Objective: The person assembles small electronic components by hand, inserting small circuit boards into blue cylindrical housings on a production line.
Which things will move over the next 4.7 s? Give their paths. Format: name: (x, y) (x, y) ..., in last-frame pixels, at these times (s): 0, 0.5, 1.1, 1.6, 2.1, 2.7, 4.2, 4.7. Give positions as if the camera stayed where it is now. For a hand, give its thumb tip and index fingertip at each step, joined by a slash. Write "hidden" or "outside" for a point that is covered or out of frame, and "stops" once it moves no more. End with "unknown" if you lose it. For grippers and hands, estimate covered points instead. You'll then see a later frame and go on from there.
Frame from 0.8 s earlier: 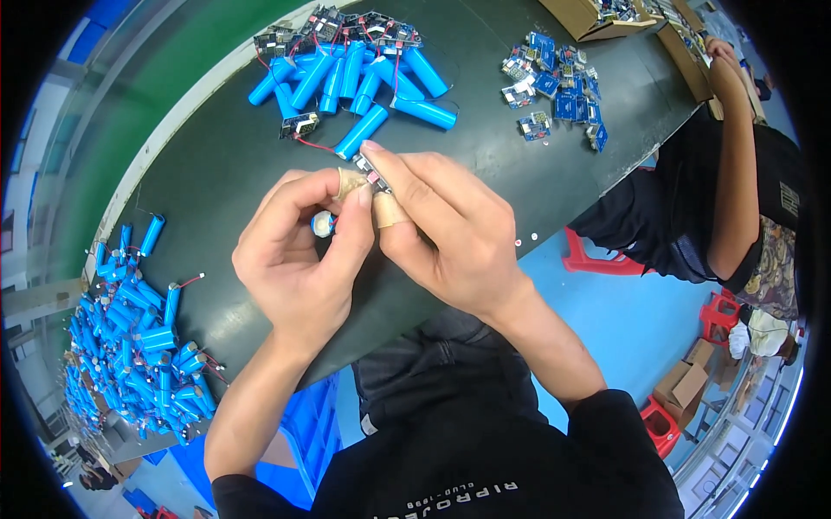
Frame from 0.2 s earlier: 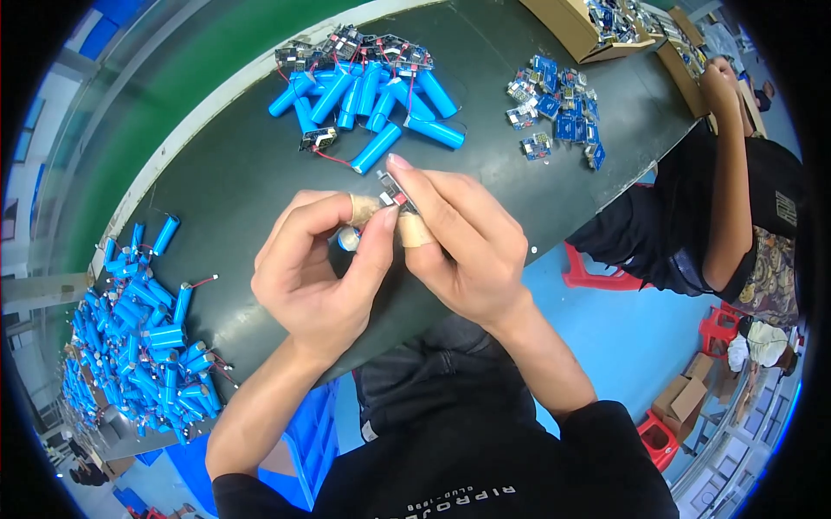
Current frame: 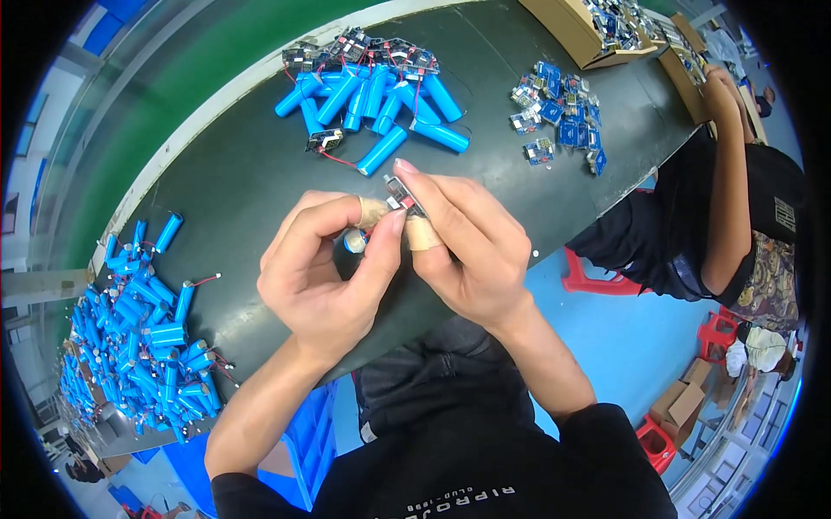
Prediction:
blue cylindrical battery with wire lead: (355, 241) (352, 243) (351, 232) (345, 146) stops
small blue circuit board: (403, 196) (402, 198) (395, 185) hidden hidden hidden (358, 113) (358, 113)
blue cylindrical battery with wire lead: (139, 235) (139, 235) (139, 235) (139, 235) (140, 227) (218, 200) (359, 245) (365, 241)
left hand: (392, 222)/(369, 207) (394, 223)/(370, 209) (386, 213)/(368, 191) (310, 167)/(300, 148) (158, 226)/(148, 213) (207, 238)/(244, 192) (403, 226)/(408, 219) (410, 223)/(406, 215)
right hand: (419, 217)/(401, 168) (416, 221)/(398, 171) (403, 210)/(385, 165) (426, 39)/(426, 18) (447, 183)/(431, 164) (412, 186)/(366, 139) (423, 233)/(419, 210) (578, 144)/(581, 119)

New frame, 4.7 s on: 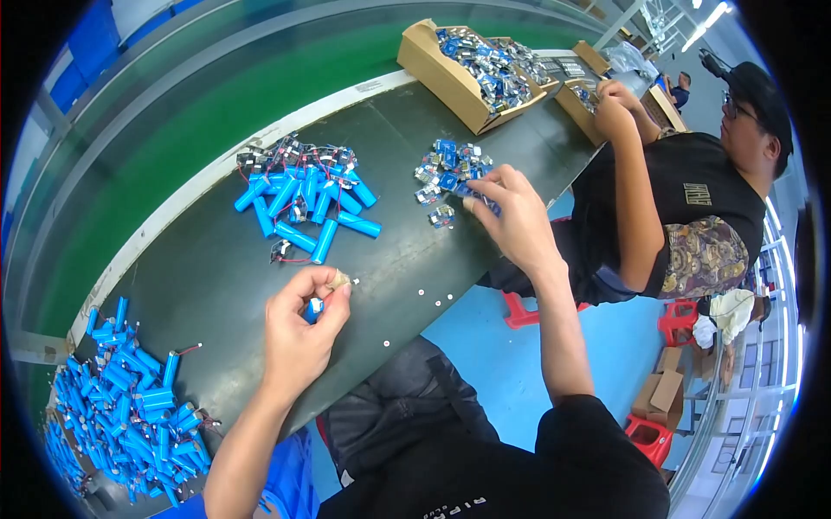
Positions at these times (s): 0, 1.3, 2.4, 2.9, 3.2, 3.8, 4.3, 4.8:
blue cylindrical battery with wire lead: (313, 309) (306, 321) (293, 312) (288, 308) (276, 301) (282, 306) stops
small blue circuit board: (467, 191) (354, 262) (364, 260) (337, 258) (334, 268) (341, 254) (328, 262) (322, 262)
left hand: (345, 291)/(340, 285) (319, 271)/(329, 275) (330, 286)/(323, 278) (322, 281)/(315, 275) (308, 271)/(302, 270) (312, 276)/(305, 274) stops
right hand: (472, 202)/(473, 181) (367, 276)/(354, 254) (385, 250)/(393, 246) (347, 272)/(345, 253) (348, 271)/(346, 249) (360, 253)/(333, 246) (338, 279)/(318, 252) (331, 283)/(316, 251)

